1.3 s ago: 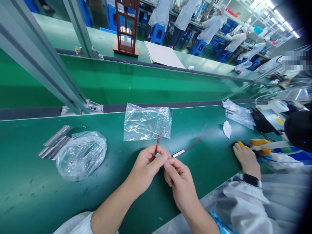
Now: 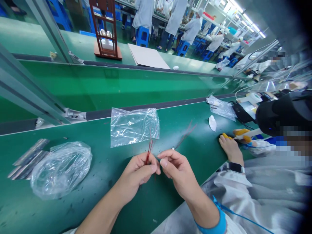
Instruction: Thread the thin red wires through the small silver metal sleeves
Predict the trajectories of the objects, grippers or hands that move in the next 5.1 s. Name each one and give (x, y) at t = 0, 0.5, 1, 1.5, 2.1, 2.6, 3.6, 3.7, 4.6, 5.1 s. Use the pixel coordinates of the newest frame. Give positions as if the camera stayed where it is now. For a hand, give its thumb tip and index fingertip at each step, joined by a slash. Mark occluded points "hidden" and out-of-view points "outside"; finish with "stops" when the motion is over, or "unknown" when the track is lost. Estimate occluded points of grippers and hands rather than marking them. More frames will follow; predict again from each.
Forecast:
bundle of thin red wires: (149, 155) (145, 153) (154, 162) (154, 163) (150, 155) (149, 156) (149, 154) (149, 154) (141, 153) (140, 149)
single thin red wire: (169, 150) (183, 149) (196, 148) (197, 154) (187, 136) (187, 137) (184, 139) (184, 139) hidden hidden
left hand: (158, 165)/(155, 170) (154, 158)/(149, 167) (162, 164)/(155, 176) (165, 166)/(158, 178) (157, 160)/(155, 171) (158, 159)/(156, 169) (157, 159)/(155, 170) (157, 159)/(154, 169) (151, 156)/(147, 161) (147, 151)/(144, 159)
right hand: (160, 159)/(158, 160) (185, 158)/(183, 161) (174, 160)/(172, 166) (164, 168)/(162, 169) (176, 152)/(175, 155) (175, 153)/(173, 156) (173, 156)/(173, 154) (173, 155)/(174, 155) outside (175, 200)/(172, 203)

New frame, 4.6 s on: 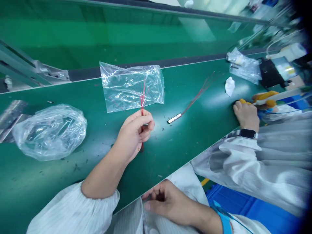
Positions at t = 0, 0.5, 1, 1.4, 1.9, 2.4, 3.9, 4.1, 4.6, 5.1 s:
bundle of thin red wires: (142, 115) (141, 111) (138, 108) (138, 110) (164, 131) (163, 131) (151, 122) stops
single thin red wire: hidden hidden hidden (197, 99) (209, 115) (208, 115) (194, 102) stops
left hand: (154, 118)/(149, 124) (150, 114)/(146, 122) (150, 111)/(146, 121) (150, 113)/(147, 123) (172, 132)/(172, 143) (171, 133)/(167, 145) (162, 124)/(160, 134) stops
right hand: (141, 210)/(144, 211) (180, 160)/(177, 162) (183, 119)/(180, 119) (186, 119)/(183, 119) (181, 126)/(176, 130) (174, 131)/(171, 132) (182, 118)/(179, 123) (180, 119)/(178, 122) (180, 120)/(177, 122) (179, 119)/(176, 120)

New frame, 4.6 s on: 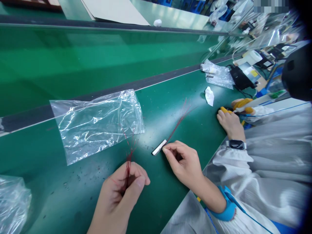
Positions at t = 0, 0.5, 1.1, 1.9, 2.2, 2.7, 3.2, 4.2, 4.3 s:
bundle of thin red wires: (128, 170) (128, 170) (129, 171) (140, 174) (140, 178) (145, 179) (124, 166) (113, 165) (112, 165)
single thin red wire: hidden hidden hidden (176, 145) (173, 145) (162, 180) (174, 156) (191, 124) (191, 124)
left hand: (141, 172)/(142, 187) (141, 172)/(141, 186) (144, 171)/(141, 185) (153, 177)/(152, 182) (157, 180)/(150, 195) (156, 181)/(148, 200) (136, 165)/(141, 175) (122, 161)/(128, 171) (122, 161)/(128, 171)
right hand: (165, 150)/(163, 153) (165, 149)/(161, 150) (157, 186)/(156, 191) (164, 175)/(159, 176) (157, 179)/(153, 178) (157, 183)/(154, 184) (171, 150)/(168, 154) (168, 150)/(167, 154) (168, 150)/(167, 155)

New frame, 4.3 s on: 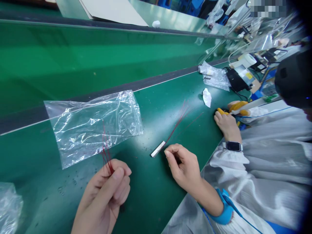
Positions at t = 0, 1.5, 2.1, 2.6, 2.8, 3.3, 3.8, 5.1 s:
bundle of thin red wires: (110, 168) (56, 173) (26, 201) (45, 193) (51, 188) (60, 185) (64, 181) (119, 186)
single thin red wire: hidden hidden (139, 195) hidden hidden hidden hidden (159, 135)
left hand: (120, 165)/(126, 175) (75, 162)/(78, 175) (36, 166)/(32, 190) (57, 168)/(51, 183) (64, 167)/(58, 178) (69, 166)/(66, 176) (72, 165)/(69, 172) (146, 185)/(148, 183)
right hand: (167, 152)/(165, 157) (139, 179)/(135, 161) (168, 227)/(166, 198) (186, 206)/(173, 204) (187, 205)/(174, 207) (184, 206)/(178, 213) (193, 201)/(190, 201) (146, 186)/(147, 188)

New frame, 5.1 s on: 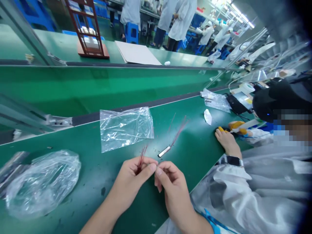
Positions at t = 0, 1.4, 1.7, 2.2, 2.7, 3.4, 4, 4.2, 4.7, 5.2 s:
bundle of thin red wires: (140, 162) (126, 148) (142, 145) (153, 159) (148, 148) (139, 142) (138, 140) (137, 140) (131, 142) (135, 141)
single thin red wire: (167, 135) hidden hidden (185, 144) (189, 148) (193, 152) (195, 157) hidden hidden hidden
left hand: (157, 162)/(158, 167) (135, 147)/(140, 155) (154, 146)/(155, 152) (164, 160)/(162, 171) (158, 149)/(157, 159) (147, 140)/(150, 149) (146, 140)/(149, 149) (144, 139)/(147, 147) (140, 139)/(143, 145) (146, 141)/(150, 150)
right hand: (156, 168)/(156, 173) (211, 159)/(208, 157) (179, 156)/(176, 156) (169, 157)/(167, 152) (173, 153)/(172, 156) (170, 153)/(167, 155) (169, 154)/(165, 155) (173, 158)/(171, 154) (149, 190)/(147, 192) (191, 170)/(184, 172)

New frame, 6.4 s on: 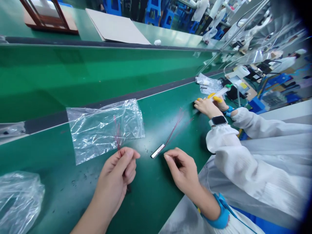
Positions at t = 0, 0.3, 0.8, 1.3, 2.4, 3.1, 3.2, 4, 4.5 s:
bundle of thin red wires: (119, 150) (120, 148) (119, 148) (119, 148) (108, 147) (109, 150) (110, 151) (105, 154) (137, 165)
left hand: (136, 148)/(140, 160) (132, 145)/(137, 158) (132, 145)/(137, 158) (132, 145)/(137, 158) (120, 142)/(127, 153) (117, 144)/(131, 156) (113, 144)/(130, 156) (97, 146)/(127, 156) (149, 161)/(153, 171)
right hand: (167, 157)/(165, 161) (165, 154)/(162, 158) (164, 155)/(161, 158) (162, 155)/(159, 157) (136, 193)/(136, 191) (126, 195)/(129, 205) (127, 195)/(131, 204) (131, 195)/(134, 205) (180, 186)/(174, 188)

